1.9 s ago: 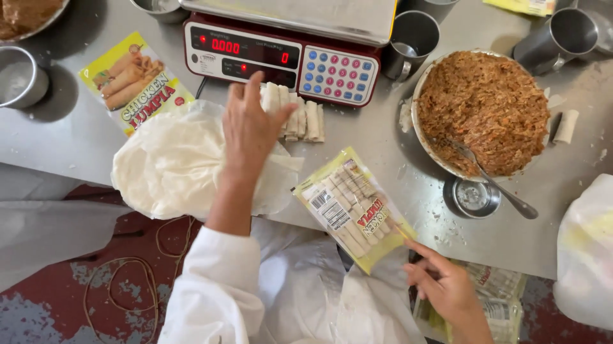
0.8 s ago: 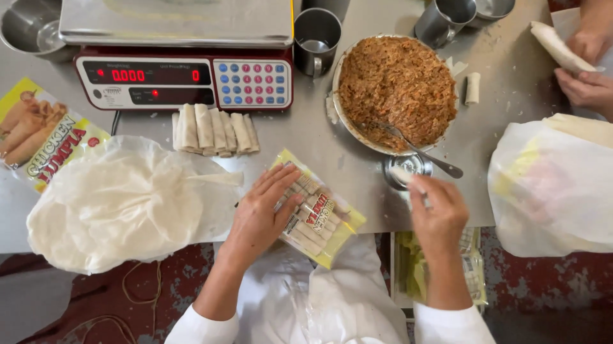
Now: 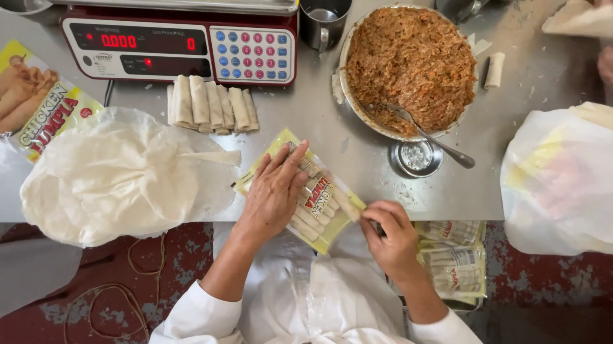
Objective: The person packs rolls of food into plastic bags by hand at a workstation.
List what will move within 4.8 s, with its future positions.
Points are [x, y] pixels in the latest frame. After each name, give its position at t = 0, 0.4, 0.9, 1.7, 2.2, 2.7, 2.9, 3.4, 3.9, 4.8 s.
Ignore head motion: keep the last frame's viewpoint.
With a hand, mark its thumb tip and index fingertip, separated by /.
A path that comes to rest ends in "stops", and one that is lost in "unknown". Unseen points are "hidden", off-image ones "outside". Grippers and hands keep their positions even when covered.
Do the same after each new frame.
filled yellow lumpia bag: [305, 193] [305, 193] [305, 192] [307, 196] [292, 91] outside outside [279, 95] [481, 289] hidden
left hand: [304, 175]/[304, 143] [296, 166]/[295, 137] [298, 167]/[295, 138] [291, 165]/[289, 136] [235, 179]/[234, 162] [231, 177]/[231, 164] [230, 177]/[229, 165] [234, 177]/[232, 167] [248, 178]/[247, 167] [158, 132]/[150, 144]
right hand: [365, 213]/[364, 210] [351, 199]/[369, 183] [352, 211]/[364, 196] [331, 231]/[339, 207] [371, 43]/[340, 34] [259, 13]/outside outside [332, 85]/[309, 57] [528, 287]/[513, 285] [283, 222]/[279, 205]

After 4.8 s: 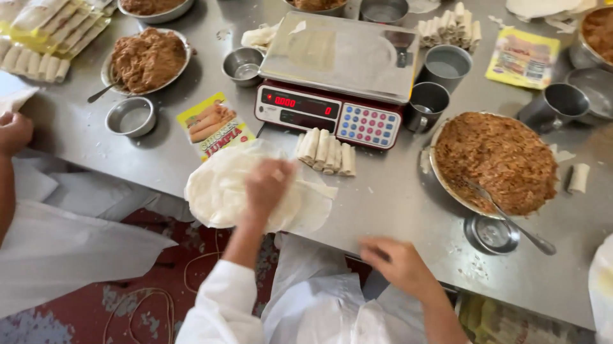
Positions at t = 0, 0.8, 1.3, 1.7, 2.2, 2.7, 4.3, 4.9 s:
yellow chicken lumpia bag: [216, 127] [287, 160] [390, 222] [383, 219] [377, 209] [381, 224] [431, 226] [411, 227]
left hand: [292, 163]/[283, 169] [252, 177]/[262, 163] [352, 227]/[360, 213] [401, 239]/[402, 206] [389, 246]/[393, 247] [403, 253]/[397, 249] [434, 289]/[442, 287] unknown
right hand: [363, 255]/[359, 242] [360, 217]/[360, 195] [441, 244]/[421, 211] [411, 258]/[393, 255] [411, 253]/[410, 244] [419, 250]/[419, 255] [431, 221]/[440, 194] [405, 229]/[401, 209]

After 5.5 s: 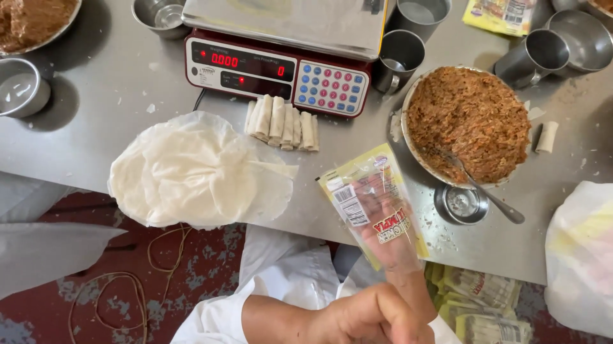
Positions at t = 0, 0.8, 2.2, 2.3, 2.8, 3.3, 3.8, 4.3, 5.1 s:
yellow chicken lumpia bag: [374, 208] [381, 254] [353, 212] stops
bunch of white lumpia rolls: hidden hidden hidden hidden [303, 147] [318, 164] [312, 161] [255, 176] [258, 162]
left hand: outside/[401, 341] [385, 211]/[377, 216] [274, 120]/[269, 109] [267, 118]/[267, 116] [280, 156]/[279, 135] [329, 182]/[312, 155] [316, 177]/[308, 157] [236, 146]/[231, 130] [241, 135]/[230, 120]
right hand: [385, 196]/[372, 179] [357, 232]/[344, 221] [303, 151]/[302, 145] [305, 135]/[306, 131] [342, 165]/[343, 157] [334, 185]/[345, 169] [314, 188]/[323, 170] [278, 152]/[276, 139] [271, 154]/[264, 151]

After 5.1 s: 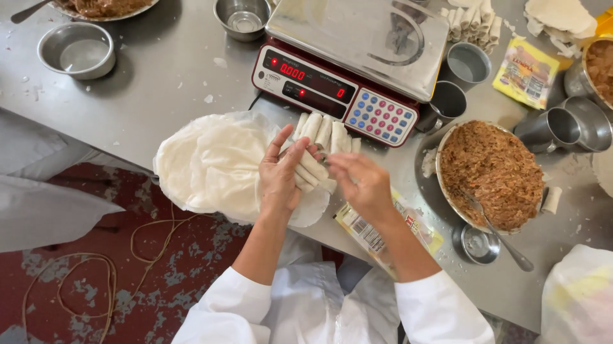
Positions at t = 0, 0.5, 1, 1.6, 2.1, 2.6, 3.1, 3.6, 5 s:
yellow chicken lumpia bag: [385, 231] [385, 231] [385, 231] [385, 231] [385, 231] [385, 231] [380, 222] [386, 223] [367, 210]
bunch of white lumpia rolls: [308, 170] [325, 173] [314, 174] [334, 176] [352, 182] [426, 234] [449, 325] [422, 279] [398, 221]
left hand: [302, 143]/[290, 127] [322, 152]/[311, 134] [310, 151]/[300, 138] [337, 159]/[325, 140] [365, 168]/[354, 141] [448, 236]/[446, 188] [417, 244]/[429, 239] [415, 263]/[429, 262] [436, 276]/[438, 270]
right hand: [330, 165]/[325, 161] [353, 174]/[351, 169] [340, 162]/[343, 154] [350, 181]/[359, 168] [368, 193]/[377, 174] [398, 257]/[439, 232] [451, 343]/[462, 310] [415, 291]/[433, 268] [437, 277]/[404, 221]

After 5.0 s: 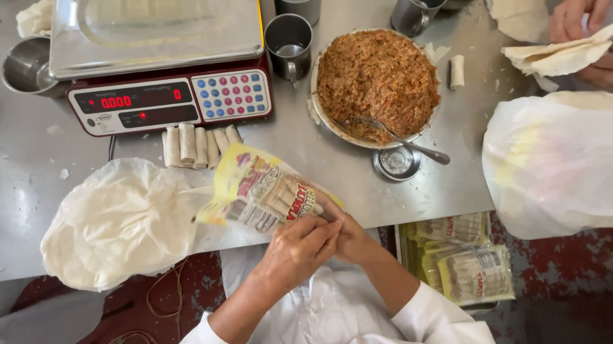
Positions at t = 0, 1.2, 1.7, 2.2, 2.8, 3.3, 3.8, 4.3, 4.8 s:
yellow chicken lumpia bag: [268, 193] [240, 190] [290, 172] [289, 189] [316, 189] [321, 219] [234, 266] [232, 286] [285, 165]
bunch of white lumpia rolls: [283, 196] [244, 194] [285, 161] [284, 174] [306, 167] [293, 210] [188, 266] [221, 218] [252, 174]
single white lumpia roll: hidden hidden hidden hidden hidden hidden hidden [226, 137] [401, 164]
left hand: [337, 231]/[336, 224] [321, 262]/[314, 228] [301, 231]/[304, 231] [311, 254]/[306, 262] [322, 254]/[321, 253] [292, 237]/[249, 197] [182, 277]/[190, 253] [172, 292]/[182, 256] [249, 186]/[253, 177]
right hand: [331, 235]/[301, 186] [284, 219]/[279, 173] [289, 193]/[301, 144] [292, 180]/[284, 151] [302, 183]/[303, 156] [312, 220]/[296, 190] [255, 208]/[244, 204] [249, 142]/[237, 133] [408, 176]/[405, 169]

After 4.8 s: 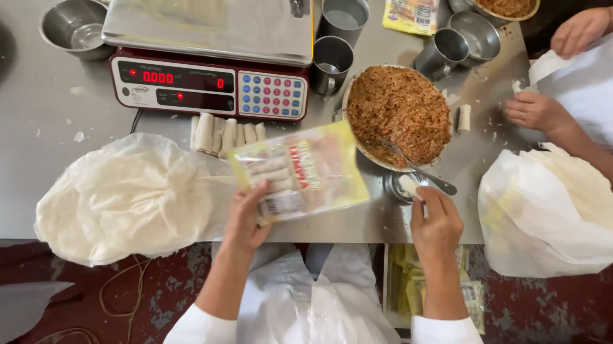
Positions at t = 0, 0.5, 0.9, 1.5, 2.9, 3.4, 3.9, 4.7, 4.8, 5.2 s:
yellow chicken lumpia bag: [299, 172] [341, 183] [348, 197] [324, 208] [306, 222] stops
bunch of white lumpia rolls: [270, 174] [317, 181] [322, 192] [302, 199] [295, 210] stops
single white lumpia roll: [411, 186] [392, 190] [364, 189] hidden hidden hidden hidden hidden hidden hidden
pair of white lumpia rolls: hidden hidden hidden hidden hidden [207, 142] [232, 156] [235, 164] [230, 182] [183, 197]
left hand: [268, 185]/[270, 177] [310, 175]/[309, 172] [314, 179]/[317, 185] [306, 185]/[288, 161] [262, 150]/[252, 136] [197, 148]/[196, 131] [251, 164]/[232, 146] [243, 169]/[234, 154] [219, 162]/[214, 143] [150, 172]/[141, 159]
right hand: [415, 198]/[414, 191] [399, 198]/[410, 188] [395, 220]/[381, 187] [345, 238]/[342, 199] [364, 257]/[354, 255] [232, 133]/[229, 128] [242, 164]/[244, 146] [241, 185]/[242, 164] [226, 196]/[225, 175] [199, 147]/[200, 138]

